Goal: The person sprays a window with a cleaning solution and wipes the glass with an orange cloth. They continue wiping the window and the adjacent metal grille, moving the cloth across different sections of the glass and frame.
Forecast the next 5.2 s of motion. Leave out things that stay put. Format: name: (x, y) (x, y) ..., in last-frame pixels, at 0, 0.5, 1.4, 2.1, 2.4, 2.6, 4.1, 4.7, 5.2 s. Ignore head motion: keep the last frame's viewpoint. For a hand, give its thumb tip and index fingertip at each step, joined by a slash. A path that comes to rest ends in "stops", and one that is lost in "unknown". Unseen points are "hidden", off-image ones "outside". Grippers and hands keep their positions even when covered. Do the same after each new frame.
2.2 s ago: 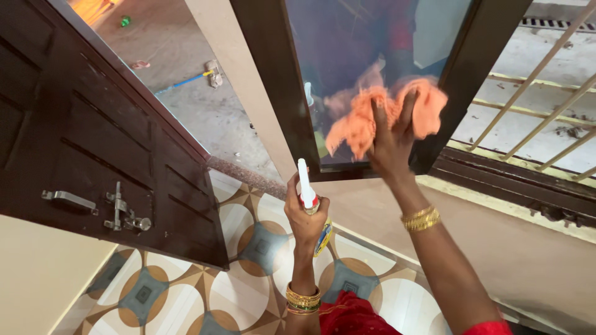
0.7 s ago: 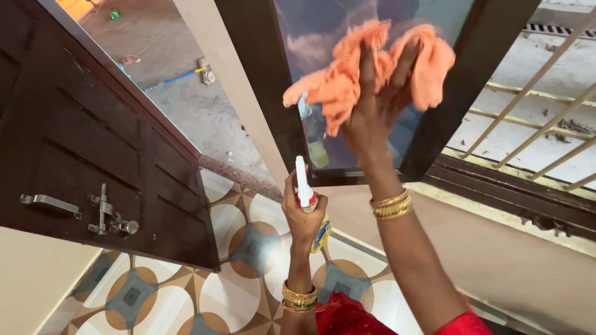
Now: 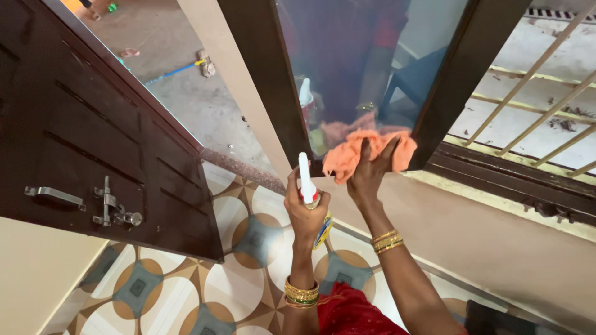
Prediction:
orange cloth: (369, 149) (388, 84) (364, 55) (354, 148) (395, 53) (385, 64) (372, 159) (437, 60) (411, 153)
yellow spray bottle with white nozzle: (313, 204) (313, 203) (319, 203) (319, 202) (348, 206) (349, 206) (332, 200) (338, 191) (336, 182)
dark-framed glass window sash: (365, 65) (369, 61) (381, 59) (359, 68) (358, 48) (356, 36) (419, 65) (422, 43) (430, 36)
left hand: (323, 191)/(303, 165) (322, 192)/(304, 163) (329, 192)/(310, 165) (330, 190)/(309, 163) (359, 194)/(342, 165) (357, 196)/(344, 165) (339, 187)/(327, 160) (349, 185)/(347, 154) (348, 174)/(338, 144)
right hand: (356, 153)/(366, 135) (356, 99)/(384, 68) (324, 81)/(331, 45) (364, 162)/(342, 146) (380, 83)/(368, 46) (385, 77)/(380, 41) (360, 169)/(356, 156) (394, 69)/(445, 36) (387, 148)/(415, 134)

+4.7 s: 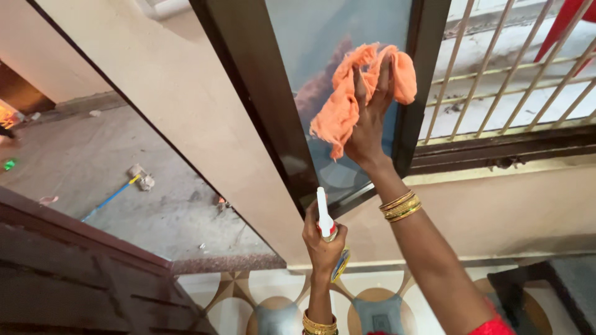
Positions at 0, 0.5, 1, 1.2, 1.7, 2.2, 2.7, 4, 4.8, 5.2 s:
orange cloth: (359, 93) (371, 170) (362, 194) (372, 203) (394, 199) (422, 253) (498, 212) (548, 72) (449, 124) (452, 85)
yellow spray bottle with white nozzle: (330, 236) (324, 229) (312, 222) (317, 248) (350, 310) (398, 327) (446, 318) (443, 198) (412, 192) (400, 192)
dark-framed glass window sash: (340, 84) (340, 76) (341, 106) (344, 124) (387, 174) (424, 166) (419, 195) (456, 48) (438, 63) (438, 63)
left hand: (337, 225)/(322, 198) (332, 216)/(310, 193) (326, 211)/(293, 181) (331, 237)/(313, 204) (369, 305)/(363, 264) (430, 318)/(412, 274) (473, 317)/(462, 265) (459, 193)/(450, 159) (424, 179)/(403, 157) (412, 183)/(391, 157)
right hand: (327, 112)/(357, 74) (350, 174)/(367, 153) (365, 195)/(367, 178) (366, 200)/(375, 179) (395, 211)/(411, 184) (414, 260)/(414, 242) (462, 221)/(528, 185) (494, 98)/(556, 61) (415, 155)/(440, 121) (415, 108)/(448, 72)

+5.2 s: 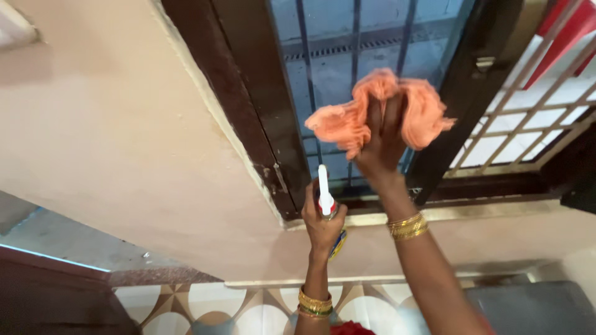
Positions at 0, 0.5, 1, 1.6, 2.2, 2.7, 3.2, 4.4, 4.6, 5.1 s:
orange cloth: (378, 110) (328, 168) (302, 100) (325, 189) (395, 99) (373, 189) (389, 25) (406, 84) (395, 143) (430, 151)
yellow spray bottle with white nozzle: (330, 213) (302, 225) (287, 228) (283, 226) (319, 215) (314, 216) (320, 219) (326, 211) (323, 199) (347, 189)
left hand: (341, 204)/(323, 177) (312, 212)/(291, 191) (298, 218)/(279, 191) (294, 212)/(271, 190) (332, 208)/(312, 181) (330, 205)/(309, 181) (331, 211)/(314, 183) (336, 204)/(319, 172) (334, 194)/(319, 163) (359, 186)/(342, 155)
right hand: (343, 129)/(374, 96) (310, 182)/(316, 151) (282, 123)/(291, 84) (329, 188)/(337, 158) (351, 115)/(392, 79) (347, 190)/(384, 174) (362, 32)/outside (366, 103)/(407, 69) (351, 155)/(380, 132) (387, 151)/(425, 129)

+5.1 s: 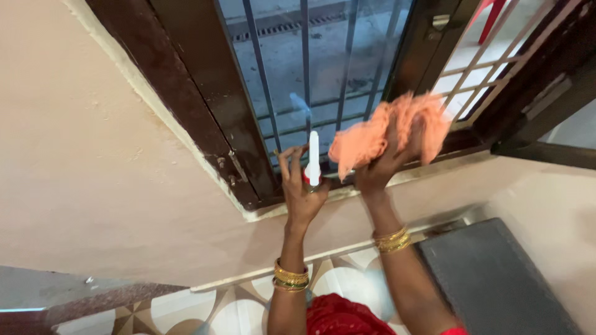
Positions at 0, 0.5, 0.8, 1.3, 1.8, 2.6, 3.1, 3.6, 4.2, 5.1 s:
orange cloth: (389, 128) (388, 111) (371, 156) (393, 74) (356, 157) (339, 164) (361, 94) (342, 147) (302, 179) (292, 174)
yellow spray bottle with white nozzle: (313, 180) (319, 182) (322, 176) (316, 185) (310, 184) (312, 180) (314, 178) (313, 183) (268, 210) (244, 217)
left hand: (325, 174)/(303, 144) (326, 177)/(312, 147) (330, 171)/(310, 142) (327, 178)/(304, 150) (321, 173)/(300, 147) (323, 173)/(304, 147) (324, 172)/(303, 143) (325, 175)/(304, 150) (281, 199)/(256, 176) (259, 207)/(239, 182)
right hand: (348, 133)/(382, 106) (359, 119)/(399, 93) (349, 165)/(382, 139) (357, 94)/(402, 52) (340, 172)/(359, 143) (326, 180)/(332, 154) (337, 121)/(347, 84) (320, 165)/(329, 138) (287, 193)/(294, 175) (275, 195)/(279, 172)

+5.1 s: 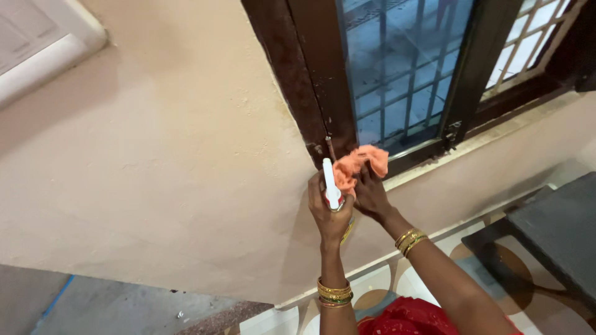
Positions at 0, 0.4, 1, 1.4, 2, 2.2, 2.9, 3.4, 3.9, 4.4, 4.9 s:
orange cloth: (359, 165) (391, 149) (425, 70) (386, 146) (405, 114) (402, 155) (357, 106) (392, 142) (345, 92) (366, 127) (401, 102)
yellow spray bottle with white nozzle: (336, 202) (344, 196) (356, 183) (362, 174) (362, 181) (361, 181) (360, 193) (360, 186) (361, 184) (363, 186) (370, 174)
left hand: (347, 191)/(326, 172) (353, 188)/(333, 164) (363, 174)/(347, 151) (372, 167)/(350, 149) (366, 175)/(350, 155) (365, 174)/(350, 154) (365, 184)/(353, 167) (364, 179)/(348, 160) (368, 177)/(347, 158) (366, 178)/(347, 162) (373, 167)/(351, 153)
right hand: (347, 188)/(348, 165) (370, 164)/(401, 138) (386, 95)/(408, 55) (361, 161)/(365, 137) (376, 142)/(388, 113) (388, 164)/(398, 136) (353, 132)/(337, 109) (377, 160)/(367, 149) (345, 122)/(326, 97) (366, 151)/(352, 131) (375, 123)/(387, 96)

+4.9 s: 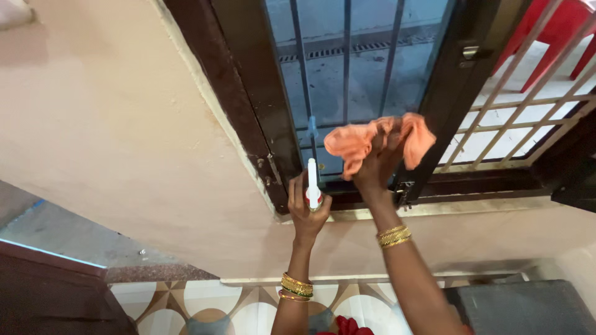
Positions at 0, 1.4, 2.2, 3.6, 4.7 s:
orange cloth: (378, 139) (340, 191) (386, 159) (425, 156) (417, 163)
yellow spray bottle with white nozzle: (314, 196) (307, 205) (314, 199) (334, 191) (330, 183)
left hand: (322, 191)/(303, 169) (319, 199)/(302, 175) (324, 196)/(314, 168) (347, 192)/(336, 160) (343, 186)/(334, 154)
right hand: (348, 149)/(366, 128) (324, 204)/(321, 188) (358, 159)/(387, 147) (377, 145)/(436, 144) (374, 165)/(404, 149)

